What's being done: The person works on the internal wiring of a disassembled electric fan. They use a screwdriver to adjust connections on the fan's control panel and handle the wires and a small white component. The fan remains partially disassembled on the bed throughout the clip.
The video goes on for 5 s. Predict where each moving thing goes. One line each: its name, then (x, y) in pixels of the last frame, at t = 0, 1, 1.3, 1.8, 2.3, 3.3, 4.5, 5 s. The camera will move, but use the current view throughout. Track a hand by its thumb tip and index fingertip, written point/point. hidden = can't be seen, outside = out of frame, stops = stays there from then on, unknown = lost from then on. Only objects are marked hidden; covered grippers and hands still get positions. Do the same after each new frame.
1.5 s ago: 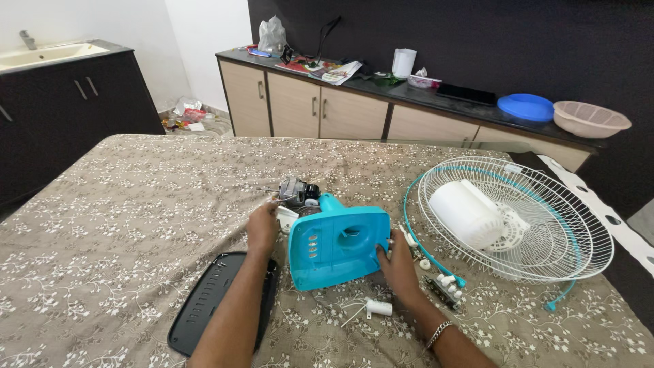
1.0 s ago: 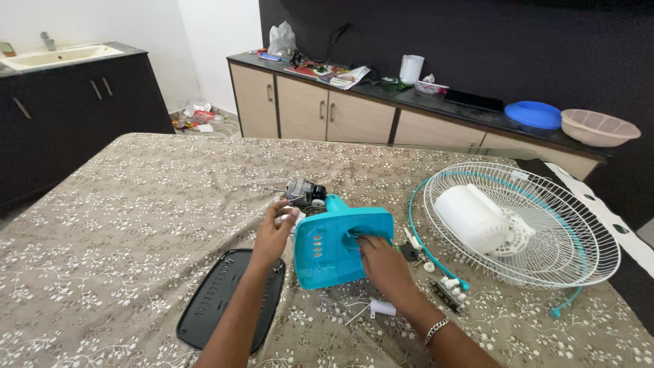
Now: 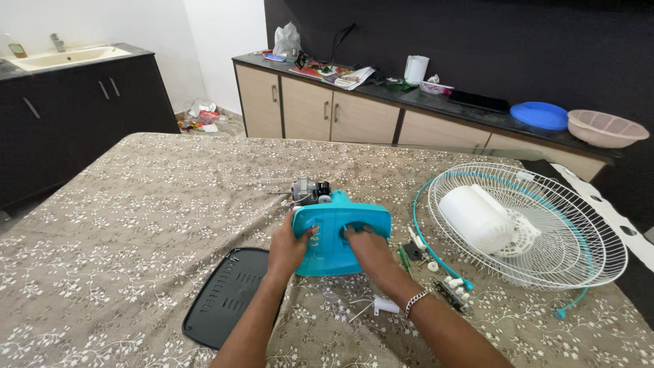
white capacitor with wires: (386, 305) (386, 305) (386, 305) (378, 281) (390, 272) (379, 268) hidden hidden
left hand: (315, 229)/(298, 210) (350, 249)/(352, 236) (349, 253)/(353, 235) (351, 251)/(353, 239) (356, 250)/(364, 236) (348, 242)/(349, 237) (342, 242)/(340, 234) (341, 241)/(337, 236)
right hand: (352, 241)/(347, 233) (365, 254)/(367, 240) (369, 268)/(377, 258) (373, 283)/(369, 271) (399, 244)/(387, 251) (381, 251)/(377, 257) (357, 243)/(354, 237) (349, 241)/(346, 240)

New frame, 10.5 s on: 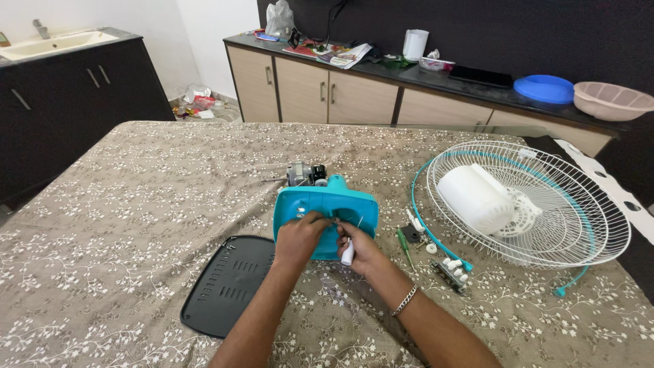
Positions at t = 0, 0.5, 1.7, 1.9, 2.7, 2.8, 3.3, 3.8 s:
left hand: (323, 226)/(328, 221) (319, 229)/(331, 220) (327, 219)/(325, 217) (331, 219)/(327, 214) (290, 211)/(271, 208) (290, 213)/(272, 209) (317, 227)/(306, 219) (351, 230)/(354, 224)
right hand: (341, 221)/(341, 228) (343, 222)/(344, 227) (339, 233)/(342, 216) (333, 248)/(351, 212) (341, 267)/(350, 249) (338, 268)/(349, 245) (339, 266)/(344, 248) (347, 269)/(353, 246)

